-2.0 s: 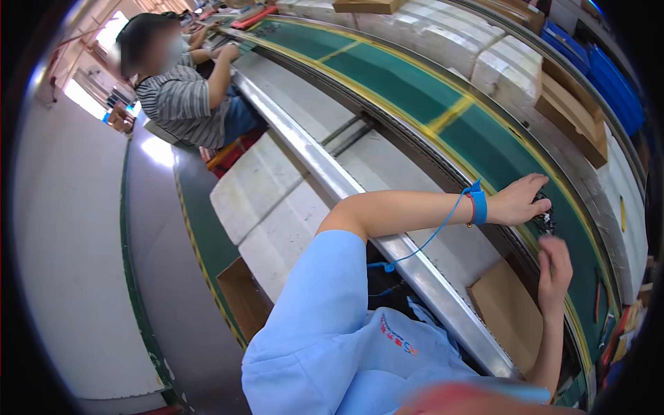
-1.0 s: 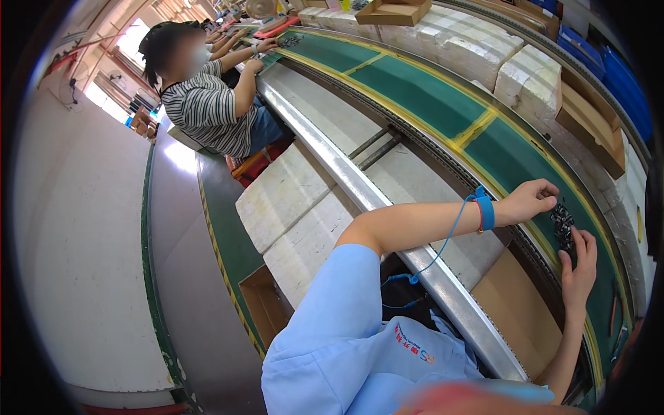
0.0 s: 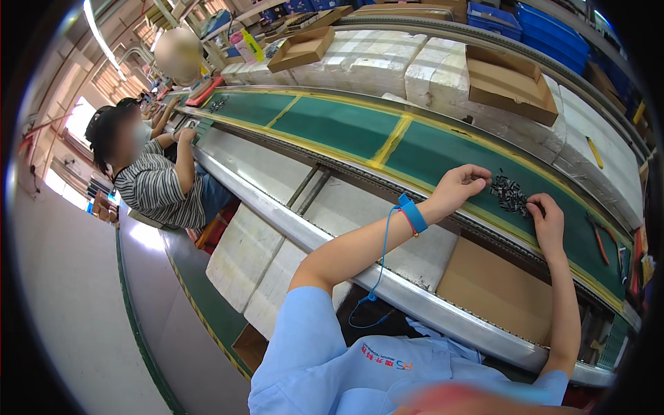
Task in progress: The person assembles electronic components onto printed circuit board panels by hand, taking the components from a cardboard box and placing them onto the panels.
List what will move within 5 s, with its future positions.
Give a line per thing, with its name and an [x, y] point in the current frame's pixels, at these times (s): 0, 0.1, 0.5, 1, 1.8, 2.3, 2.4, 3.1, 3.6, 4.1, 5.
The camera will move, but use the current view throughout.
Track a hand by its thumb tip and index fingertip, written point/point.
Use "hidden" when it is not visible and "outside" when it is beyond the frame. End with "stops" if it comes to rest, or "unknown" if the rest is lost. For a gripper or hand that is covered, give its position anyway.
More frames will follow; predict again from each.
green circuit board panel: [203, 128] [203, 128] [203, 128] [203, 128] [203, 128] [203, 128] [203, 128] [260, 158] [286, 174] [402, 231] [466, 270]
left hand: [483, 183]/[488, 175] [483, 183]/[488, 175] [483, 184]/[489, 177] [483, 185]/[490, 179] [487, 187]/[493, 185] [461, 153]/[469, 145] [413, 133]/[420, 124] [232, 163]/[222, 160] [254, 181]/[247, 173] [348, 252]/[350, 228] [479, 184]/[474, 180]
right hand: [532, 205]/[533, 202] [533, 207]/[534, 202] [537, 207]/[536, 202] [538, 207]/[538, 204] [545, 207]/[543, 203] [546, 207]/[545, 204] [547, 205]/[547, 203] [554, 200]/[551, 194] [539, 198]/[539, 189] [532, 200]/[531, 195] [534, 203]/[538, 200]

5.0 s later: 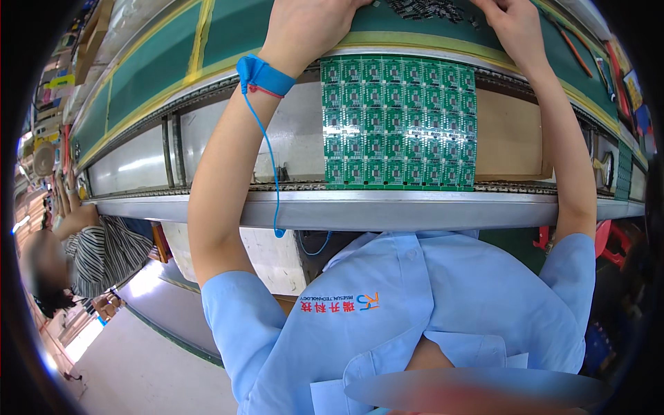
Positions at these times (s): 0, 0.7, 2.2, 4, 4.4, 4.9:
left hand: outside outside [367, 129]/[373, 124] [354, 92]/[376, 86] [367, 128]/[403, 104] [379, 124]/[421, 107]
right hand: outside [389, 122]/[390, 120] [454, 6]/[459, 2] [459, 55]/[458, 38] [474, 15]/[479, 13] [483, 11]/[482, 7]

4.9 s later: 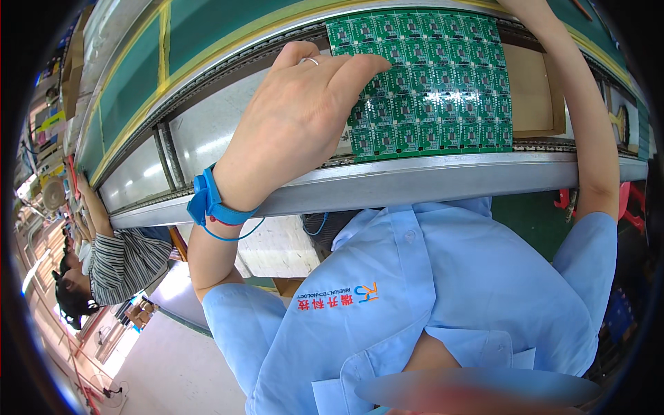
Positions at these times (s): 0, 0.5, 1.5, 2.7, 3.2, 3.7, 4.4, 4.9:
left hand: [344, 92]/[386, 64] outside outside [369, 95]/[377, 87] [158, 33]/[154, 37] outside outside [264, 43]/[271, 34]
right hand: outside outside [458, 113]/[441, 95] [470, 92]/[463, 81] [474, 87]/[467, 77] [480, 83]/[468, 69] [455, 110]/[431, 80] outside

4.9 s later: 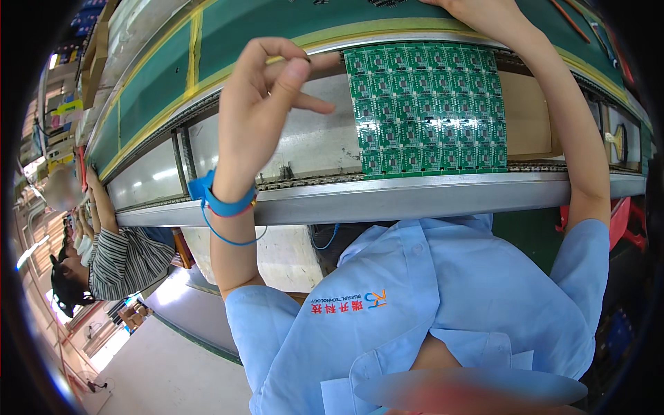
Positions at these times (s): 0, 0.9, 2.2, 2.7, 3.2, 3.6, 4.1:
small black capacitor: [307, 60] [377, 116] hidden hidden hidden hidden hidden
left hand: [300, 62]/[305, 55] [369, 122]/[367, 112] [369, 114]/[374, 106] outside outside [270, 5]/outside [412, 138]/[434, 121]
right hand: outside outside [446, 137]/[427, 122] [442, 148]/[425, 130] outside outside outside

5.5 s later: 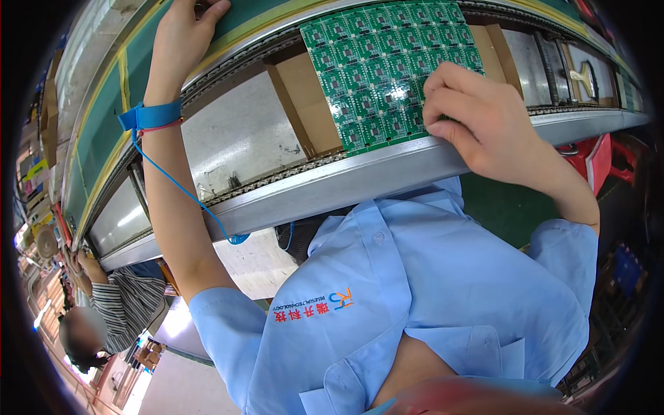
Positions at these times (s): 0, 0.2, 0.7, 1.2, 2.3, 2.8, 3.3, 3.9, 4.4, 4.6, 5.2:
small black capacitor: hidden hidden hidden [354, 104] [314, 87] [339, 90] hidden hidden hidden hidden hidden
left hand: [222, 3]/[212, 2] [195, 7]/[192, 3] outside [344, 105]/[341, 106] [325, 97]/[331, 74] [331, 94]/[339, 81] [322, 86]/[335, 70] [368, 121]/[365, 112] [389, 134]/[390, 130] [389, 131]/[390, 127] [287, 69]/[283, 67]
right hand: [435, 127]/[442, 123] [430, 128]/[437, 127] [423, 18]/[416, 11] outside outside [421, 117]/[414, 112] [428, 123]/[425, 121] [434, 126]/[433, 124] outside outside outside

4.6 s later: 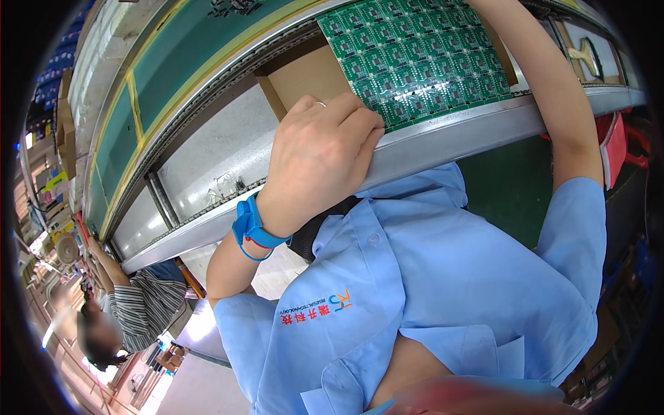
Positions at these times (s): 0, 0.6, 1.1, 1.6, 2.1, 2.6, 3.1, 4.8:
green circuit board panel: [419, 58] [419, 58] [419, 58] [419, 58] [419, 58] [427, 50] [508, 39] [546, 43]
left hand: [371, 131]/[371, 127] [269, 83]/[267, 81] [231, 95]/[229, 91] [240, 93]/[236, 89] [242, 96]/[239, 91] [247, 97]/[246, 94] [129, 124]/[128, 128] [111, 130]/[117, 113]
right hand: outside outside [464, 68]/[453, 63] [455, 106]/[438, 89] [461, 116]/[441, 98] [416, 153]/[387, 126] [501, 92]/[486, 76] [347, 113]/[341, 112]

